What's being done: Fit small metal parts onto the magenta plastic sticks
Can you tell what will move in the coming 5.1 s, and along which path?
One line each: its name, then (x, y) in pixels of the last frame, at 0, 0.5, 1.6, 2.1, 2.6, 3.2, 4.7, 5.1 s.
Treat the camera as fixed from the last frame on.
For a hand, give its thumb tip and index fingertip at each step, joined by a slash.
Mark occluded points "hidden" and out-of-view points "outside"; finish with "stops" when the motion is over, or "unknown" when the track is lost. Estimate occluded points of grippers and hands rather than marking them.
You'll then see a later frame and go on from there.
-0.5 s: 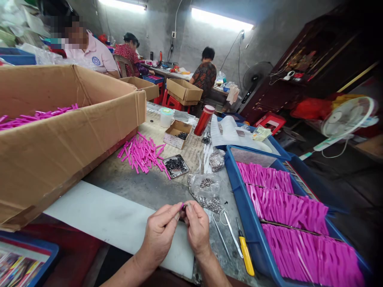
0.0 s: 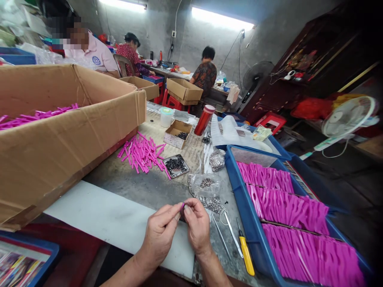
thin metal rod tool: (220, 236) (220, 236) (220, 236) (220, 236) (220, 236) (220, 236) (220, 236) (215, 221)
right hand: (186, 206)/(184, 208) (186, 206)/(184, 212) (188, 206)/(184, 213) (186, 207)/(184, 213) (187, 208)/(184, 211) (185, 208)/(183, 212) (193, 208)/(188, 213) (220, 226)/(217, 224)

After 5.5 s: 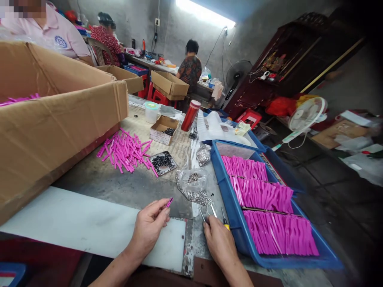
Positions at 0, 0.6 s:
thin metal rod tool: (203, 217) (182, 218)
left hand: (170, 210)/(172, 202) (171, 211)/(174, 212)
right hand: (208, 223)/(206, 227) (190, 227)/(187, 229)

